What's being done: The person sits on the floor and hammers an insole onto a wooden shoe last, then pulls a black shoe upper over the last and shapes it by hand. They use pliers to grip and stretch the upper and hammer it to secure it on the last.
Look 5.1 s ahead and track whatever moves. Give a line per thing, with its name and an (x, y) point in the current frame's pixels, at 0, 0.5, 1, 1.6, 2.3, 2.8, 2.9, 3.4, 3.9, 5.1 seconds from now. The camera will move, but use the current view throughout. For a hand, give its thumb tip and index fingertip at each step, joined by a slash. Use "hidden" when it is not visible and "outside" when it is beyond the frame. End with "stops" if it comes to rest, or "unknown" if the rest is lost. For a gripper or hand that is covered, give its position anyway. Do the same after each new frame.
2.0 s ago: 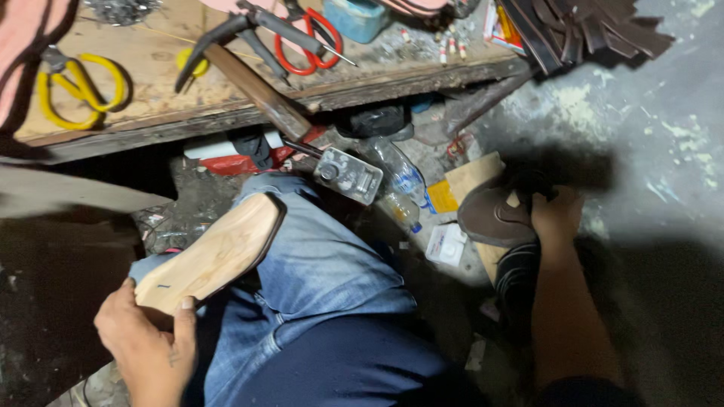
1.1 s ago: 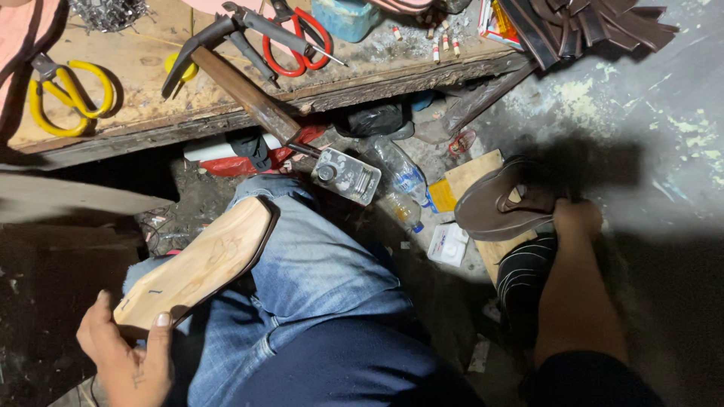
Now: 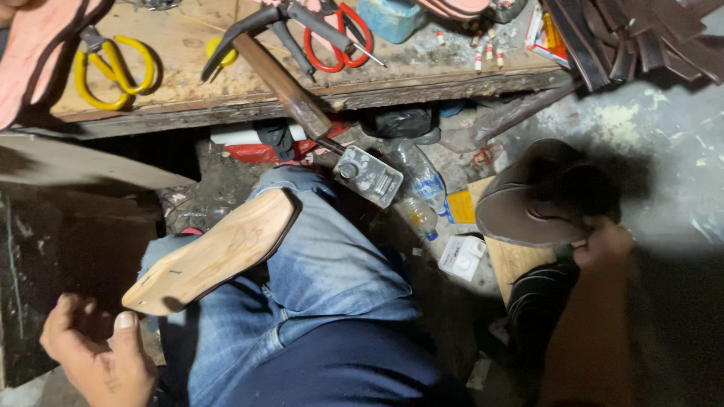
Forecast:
black shoe upper with brown trim: hidden hidden hidden hidden hidden hidden hidden (146, 213) (139, 251) (237, 263)
stack of black shoe uppers: (541, 198) (526, 222) (544, 219) (480, 212) (207, 307) (242, 290) (229, 298) (185, 291) (186, 296) outside
left hand: (129, 310)/(78, 298) (119, 326)/(68, 310) (99, 348)/(43, 334) (251, 289)/(326, 295) (114, 352)/(145, 272) (160, 317)/(184, 269) (164, 310)/(191, 278) (139, 339)/(143, 309) (182, 353)/(157, 287) outside
right hand: (580, 208)/(579, 210) (558, 215)/(553, 217) (598, 217)/(610, 196) (527, 208)/(545, 176) (305, 285)/(253, 280) (320, 286)/(301, 237) (321, 306)/(300, 229) (266, 355)/(235, 323) (239, 388)/(206, 326) (300, 294)/(306, 229)

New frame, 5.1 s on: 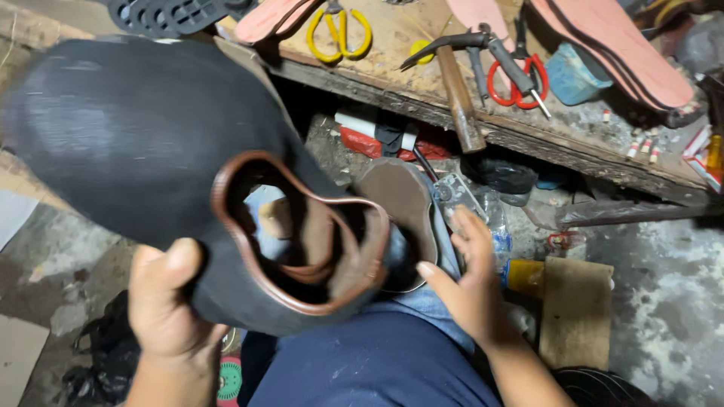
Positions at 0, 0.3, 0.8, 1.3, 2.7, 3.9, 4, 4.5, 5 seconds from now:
wooden shoe last with insole: (271, 215) (271, 215) (271, 215) (271, 215) (271, 215) (353, 181) stops
black shoe upper with brown trim: (398, 215) (398, 215) (398, 215) (404, 223) (318, 183) (81, 111) (84, 107) (73, 103) (62, 115)
stack of black shoe uppers: (204, 181) (381, 205) (623, 301) (596, 299) hidden hidden hidden hidden hidden
left hand: (184, 244)/(203, 187) (325, 275)/(355, 225) (447, 297)/(455, 251) (369, 270)/(376, 234) (246, 242)/(237, 201) (54, 129)/(77, 132) (50, 120)/(77, 129) (36, 116)/(66, 120) (49, 132)/(74, 131)
right hand: (427, 267)/(462, 217) (514, 283)/(485, 224) (712, 386)/(694, 325) (575, 299)/(612, 293) (390, 193)/(383, 140) (409, 150)/(418, 140) stops

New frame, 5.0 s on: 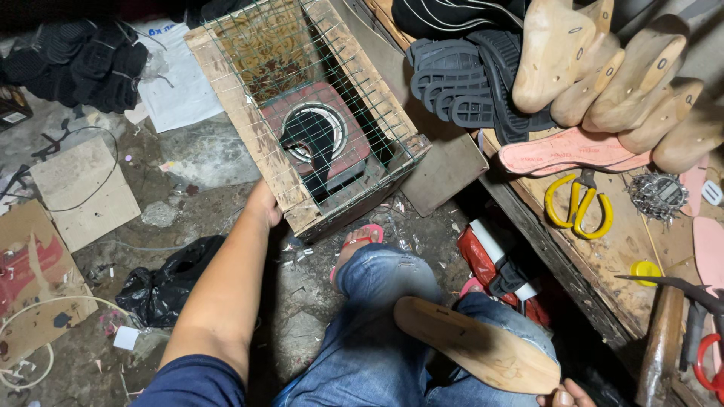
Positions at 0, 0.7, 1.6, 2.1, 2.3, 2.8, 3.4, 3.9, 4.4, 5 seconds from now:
wooden shoe last with insole: (477, 345) (477, 345) (477, 349) outside outside outside (475, 390) outside stops
black shoe upper with brown trim: (310, 142) (288, 113) (232, 202) (491, 390) outside outside outside outside stops
left hand: (292, 150)/(306, 156) (281, 134)/(296, 141) (191, 189)/(210, 194) (382, 403)/(393, 373) outside/(439, 384) (437, 363)/(429, 362) (423, 359)/(412, 358) (413, 365)/(420, 369) (428, 369)/(433, 377) (421, 364)/(432, 363)
right hand: (564, 372)/(574, 365) (557, 366)/(567, 364) (567, 392)/(574, 391) outside/(557, 398) outside outside outside outside outside outside

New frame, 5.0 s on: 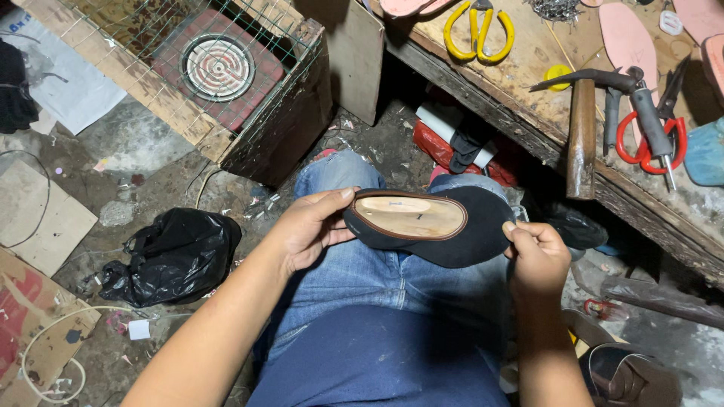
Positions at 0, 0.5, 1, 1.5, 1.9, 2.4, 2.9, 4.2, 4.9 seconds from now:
wooden shoe last with insole: (419, 217) (417, 217) (418, 217) (427, 260) (396, 221) (408, 215) (412, 212) (443, 273) (392, 280)
black shoe upper with brown trim: (458, 226) (460, 226) (459, 226) (476, 247) (436, 214) (447, 216) (452, 216) (464, 220) (398, 221)
left hand: (346, 191)/(363, 193) (347, 194)/(361, 196) (346, 194)/(361, 197) (358, 279)/(382, 252) (335, 217)/(345, 202) (340, 199)/(357, 189) (339, 193)/(357, 189) (394, 296)/(414, 245) (418, 175)/(412, 167)
right hand: (512, 228)/(514, 226) (512, 225)/(516, 225) (513, 228)/(515, 225) (555, 165)/(547, 168) (536, 196)/(503, 204) (505, 212)/(501, 213) (503, 210)/(505, 208) (521, 143)/(526, 136) (421, 133)/(418, 123)

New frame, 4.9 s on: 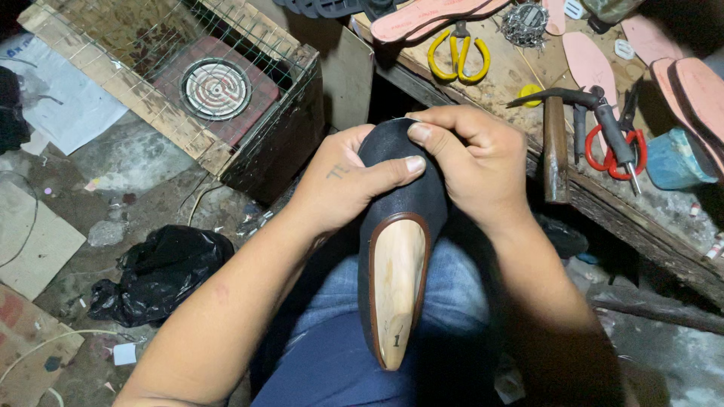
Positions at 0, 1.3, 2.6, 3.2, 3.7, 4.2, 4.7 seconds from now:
wooden shoe last with insole: (398, 260) (334, 195) (336, 189) (328, 184) (327, 191) (320, 203) (362, 240)
black shoe upper with brown trim: (400, 209) (319, 168) (323, 167) (326, 167) (331, 176) (320, 175) (363, 210)
left hand: (418, 166)/(412, 161) (286, 115)/(298, 117) (283, 113)/(291, 113) (273, 129)/(286, 127) (278, 135)/(298, 129) (260, 123)/(278, 118) (371, 183)/(366, 171)
right hand: (419, 131)/(416, 123) (393, 236)/(389, 210) (394, 227)/(385, 205) (403, 230)/(392, 220) (400, 235)/(402, 231) (391, 256)/(387, 251) (395, 182)/(393, 155)

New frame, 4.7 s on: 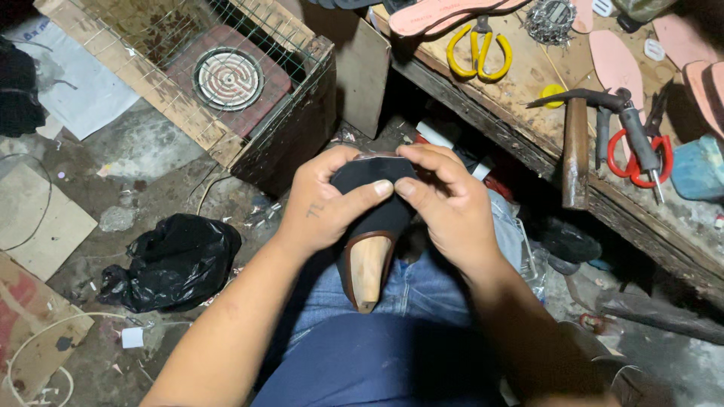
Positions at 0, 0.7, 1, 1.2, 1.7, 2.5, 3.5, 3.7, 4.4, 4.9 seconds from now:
wooden shoe last with insole: (371, 246) (372, 229) (385, 190) (383, 208) (394, 223) (384, 215) (394, 206) (368, 193) (347, 176) (348, 174)
black shoe upper with brown trim: (373, 215) (376, 199) (402, 202) (391, 194) (394, 204) (381, 193) (399, 188) (374, 181) (353, 167) (353, 165)
gray-handled pliers: (622, 124) (622, 124) (622, 124) (622, 124) (622, 124) (622, 124) (622, 124) (622, 124) (621, 120) (678, 87)
left hand: (383, 188)/(378, 175) (385, 183)/(379, 155) (415, 212)/(392, 174) (438, 260)/(418, 204) (410, 246)/(391, 203) (394, 242)/(396, 174) (407, 216)/(424, 188) (375, 188)/(386, 166) (347, 168)/(350, 136) (349, 161)/(351, 130)
right hand: (408, 188)/(407, 159) (433, 197)/(436, 171) (419, 225)/(414, 194) (432, 213)/(434, 195) (430, 219)/(416, 203) (421, 188)/(422, 187) (427, 214)/(441, 200) (477, 197)/(469, 199) (624, 124)/(649, 119) (697, 109)/(722, 90)

